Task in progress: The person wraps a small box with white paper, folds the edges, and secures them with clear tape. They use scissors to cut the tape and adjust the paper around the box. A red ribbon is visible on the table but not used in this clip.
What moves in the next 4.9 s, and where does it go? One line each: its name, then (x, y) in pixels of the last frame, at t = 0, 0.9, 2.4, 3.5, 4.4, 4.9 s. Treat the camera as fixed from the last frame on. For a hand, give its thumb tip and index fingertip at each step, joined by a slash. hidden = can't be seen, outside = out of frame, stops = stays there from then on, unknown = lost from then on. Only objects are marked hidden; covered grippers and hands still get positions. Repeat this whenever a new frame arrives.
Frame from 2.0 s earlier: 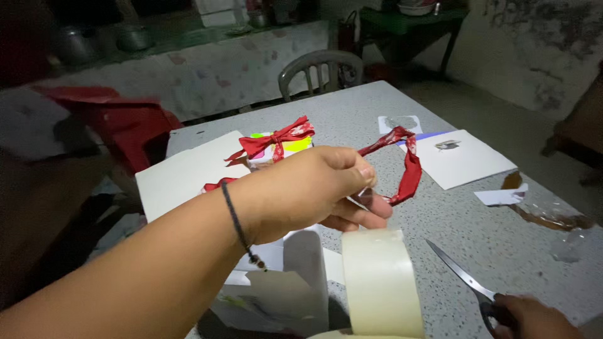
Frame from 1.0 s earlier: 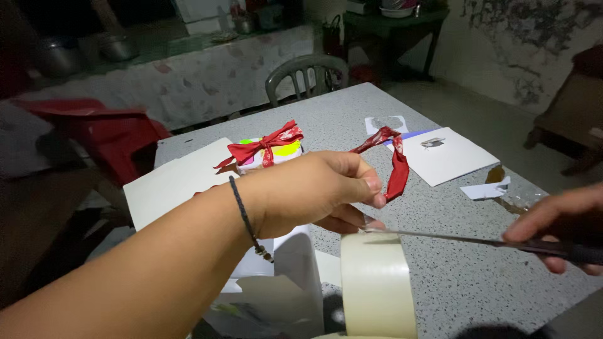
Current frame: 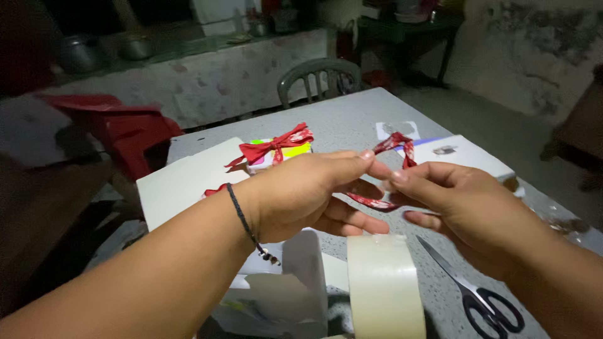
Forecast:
roll of clear tape: (384, 286) (422, 295) (438, 279) stops
plastic box partly wrapped in paper: (276, 287) (255, 275) (260, 281) (267, 235) stops
folded white paper strip: hidden hidden hidden hidden (289, 212) (304, 186)
piece of clear tape: (382, 181) (418, 243) (283, 259) hidden hidden hidden
left hand: (364, 155)/(389, 176) outside/(261, 258) (277, 250)/(271, 240) (263, 179)/(268, 171) (303, 234)/(283, 230) (291, 214)/(281, 216)
right hand: (406, 172)/(396, 187) (427, 309)/(422, 245) (292, 267)/(296, 257) (469, 230)/(477, 226) (457, 211)/(461, 189) (429, 189)/(428, 178)

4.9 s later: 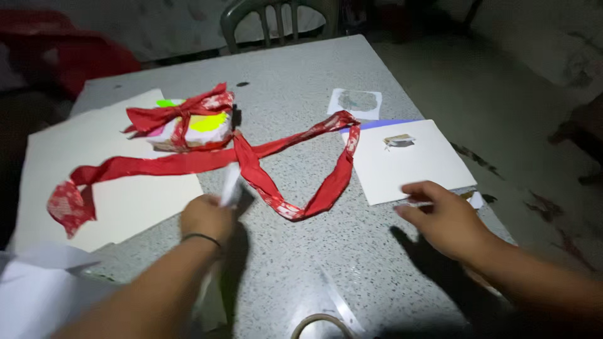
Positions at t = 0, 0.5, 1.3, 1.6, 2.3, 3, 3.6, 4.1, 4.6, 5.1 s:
folded white paper strip: (230, 186) (389, 219) (388, 202) outside stops
notebook with yellow and purple covers: (410, 160) (410, 160) (410, 160) (410, 160) (435, 167) (452, 184) (457, 168) (382, 178) (384, 156) (394, 185)
left hand: (231, 208)/(223, 207) (313, 167)/(328, 182) (334, 178)/(328, 189) (297, 203)/(287, 213) (312, 228)/(300, 236) (334, 239)/(324, 245) (318, 129)/(343, 160) (305, 129)/(349, 144) (291, 138)/(309, 133) (239, 135)/(272, 141)
right hand: (395, 211)/(403, 193) (371, 202)/(374, 213) (384, 201)/(383, 219) (401, 228)/(415, 193) (423, 205)/(428, 177) (463, 225)/(472, 209) (448, 196)/(441, 172) (375, 241)/(375, 174) (495, 139)/(483, 150) (561, 171)/(587, 164)

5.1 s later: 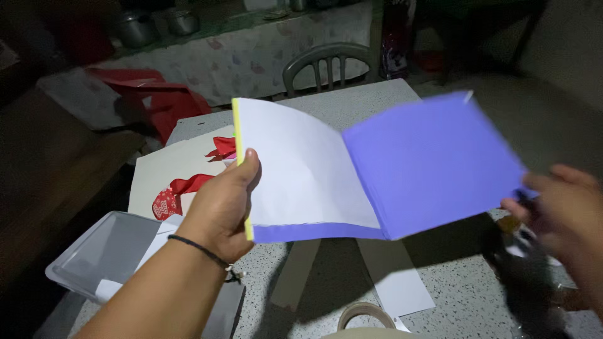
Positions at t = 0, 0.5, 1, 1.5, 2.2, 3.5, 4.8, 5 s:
notebook with yellow and purple covers: (363, 174) (363, 167) (350, 170) (348, 168) (337, 162) (328, 148) (160, 233) (160, 233)
white sheet with purple edge: (303, 169) (318, 162) (348, 169) (346, 140) (370, 193) (421, 235) (275, 163) (199, 184)
left hand: (252, 147)/(278, 154) (286, 153)/(322, 152) (342, 180)/(364, 153) (341, 178)/(361, 148) (269, 175)/(274, 186) (217, 132)/(223, 140) (223, 91)/(238, 70) (183, 121)/(194, 97)
right hand: (535, 181)/(559, 175) (333, 180)/(337, 168) (342, 158)/(347, 163) (350, 159)/(350, 162) (369, 207)/(368, 212) (466, 261)/(497, 277) (329, 154)/(330, 199) (239, 215)/(246, 257)

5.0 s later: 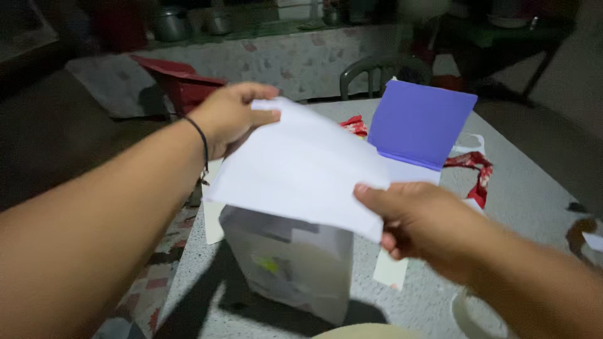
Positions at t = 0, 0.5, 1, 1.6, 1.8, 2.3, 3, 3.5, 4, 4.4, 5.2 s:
plastic box partly wrapped in paper: (290, 262) (290, 262) (290, 262) (290, 262) (290, 262) (290, 262) (270, 312) (290, 293) (289, 296) (289, 287) (280, 262)
white sheet with purple edge: (301, 169) (273, 177) (291, 196) (301, 231) (299, 237) (291, 233) (287, 245) (309, 230) (301, 234) (304, 229) (271, 201)
left hand: (278, 116)/(277, 97) (235, 134)/(214, 109) (208, 185)/(214, 192) (215, 233)/(238, 236) (245, 209)/(251, 196) (277, 296)/(295, 207) (240, 286)/(281, 194) (261, 278)/(268, 185) (258, 275)/(278, 180) (260, 278)/(280, 189) (266, 226)/(271, 188)
right hand: (357, 189)/(364, 224) (318, 193)/(328, 193) (356, 171)/(342, 161) (343, 214)/(369, 189) (339, 217)/(366, 191) (302, 243)/(306, 173) (298, 299)/(324, 203) (337, 276)/(354, 235) (334, 284)/(366, 227) (316, 263)/(330, 190) (361, 248)/(402, 196)

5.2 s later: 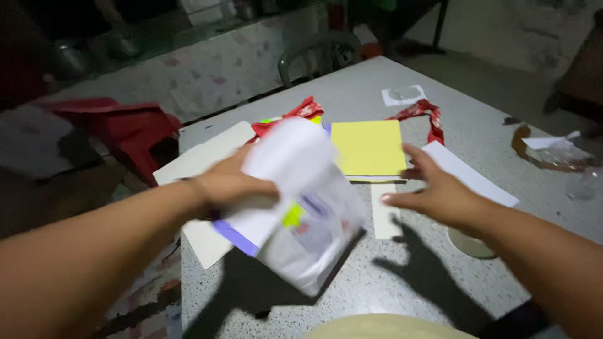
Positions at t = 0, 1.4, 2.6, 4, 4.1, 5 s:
roll of clear tape: (474, 241) (404, 171) (415, 99) (382, 116) (387, 111) (404, 75)
plastic box partly wrapped in paper: (303, 226) (343, 231) (336, 231) stops
white sheet with purple edge: (280, 174) (292, 240) (247, 266) stops
left hand: (283, 195)/(277, 162) (293, 236)/(249, 241) (374, 130)/(328, 104) (281, 137)/(281, 150) (257, 157)/(258, 176) (350, 228)/(316, 176)
right hand: (377, 201)/(405, 145) (439, 183)/(438, 177) (469, 111)/(434, 120) (444, 180)/(426, 160) (445, 173)/(429, 153) (461, 100)/(433, 103)

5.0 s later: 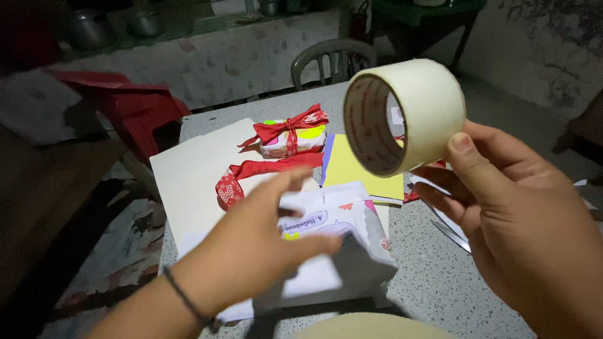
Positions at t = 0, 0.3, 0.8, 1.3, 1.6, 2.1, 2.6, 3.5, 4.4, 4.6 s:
roll of clear tape: (404, 118) (390, 112) (393, 133) (399, 175) (394, 183) (418, 190) (403, 178) (364, 233) (339, 188) (353, 197)
left hand: (333, 244)/(307, 188) (348, 79)/(364, 146) (395, 111)/(411, 114) (405, 140)/(324, 100) (402, 143)/(393, 160) (369, 114)/(402, 154) (329, 98)/(391, 104) (374, 133)/(397, 116) (310, 83)/(336, 63) (359, 140)/(356, 139)
right hand: (456, 134)/(429, 132) (445, 142)/(419, 127) (533, 76)/(422, 117) (446, 130)/(416, 146) (454, 135)/(410, 154) (483, 107)/(420, 140) (478, 103)/(397, 145) (408, 193)/(406, 207) (427, 149)/(401, 158) (407, 161)/(387, 166)

